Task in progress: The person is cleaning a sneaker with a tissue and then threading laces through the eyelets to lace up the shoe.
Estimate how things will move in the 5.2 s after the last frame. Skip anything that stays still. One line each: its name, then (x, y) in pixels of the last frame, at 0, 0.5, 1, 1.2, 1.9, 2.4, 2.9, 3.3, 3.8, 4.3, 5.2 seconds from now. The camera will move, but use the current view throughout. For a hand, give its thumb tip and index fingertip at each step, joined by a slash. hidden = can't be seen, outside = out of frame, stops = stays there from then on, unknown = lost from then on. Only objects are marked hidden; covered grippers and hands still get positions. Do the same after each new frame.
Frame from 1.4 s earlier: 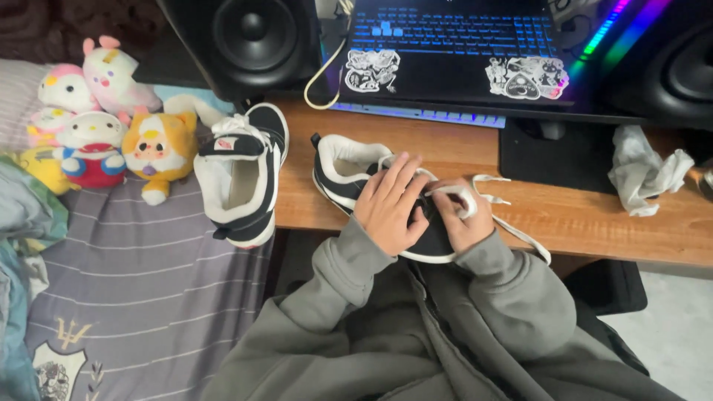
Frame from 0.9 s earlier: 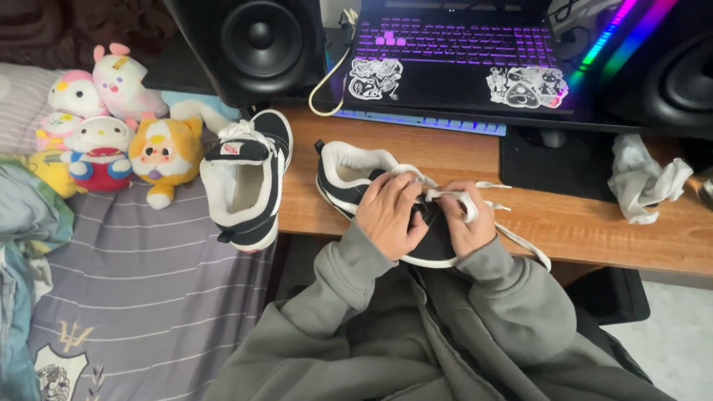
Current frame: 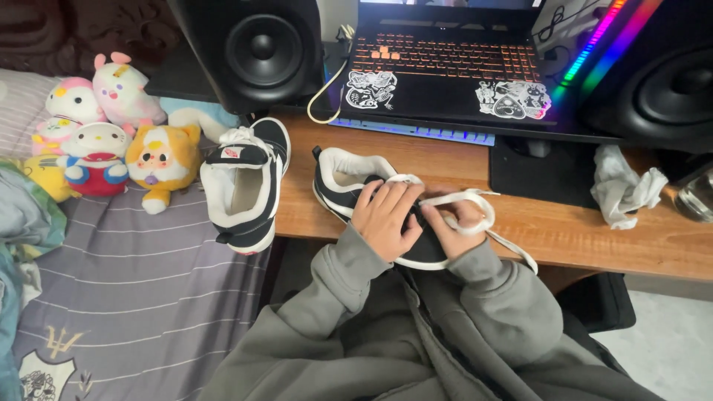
white shoelace: (477, 216) (474, 216) (473, 215) (475, 214) (465, 213) (482, 214) (461, 208) (503, 203) (567, 180) (501, 230) (461, 169)
left hand: (413, 215)/(424, 188) (411, 212)/(420, 189) (410, 211)/(416, 187) (409, 211)/(417, 187) (409, 211)/(418, 188) (411, 210)/(417, 189) (408, 210)/(417, 189) (408, 211)/(416, 190) (407, 211)/(415, 195) (405, 210)/(412, 193) (401, 204)/(408, 189)
right hand: (420, 204)/(428, 191) (430, 200)/(433, 187) (434, 198)/(435, 187) (438, 193)/(434, 193) (416, 205)/(418, 192) (457, 195)/(456, 194) (427, 196)/(428, 194) (501, 186)/(491, 181) (582, 142)/(585, 137) (479, 263)/(470, 233) (474, 181)/(468, 167)

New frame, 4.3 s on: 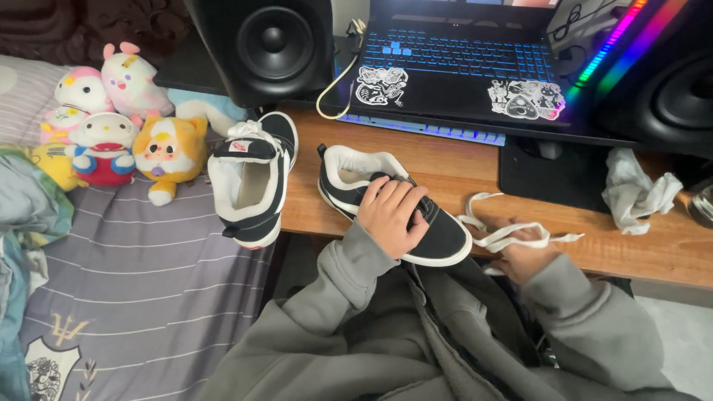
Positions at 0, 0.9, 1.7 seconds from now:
white shoelace: (510, 234) (471, 171) (468, 170)
left hand: (416, 211)/(424, 194) (412, 204)/(419, 190) (373, 224)/(366, 189)
right hand: (486, 266)/(479, 236) (484, 183)/(479, 169) (569, 179)/(582, 158)

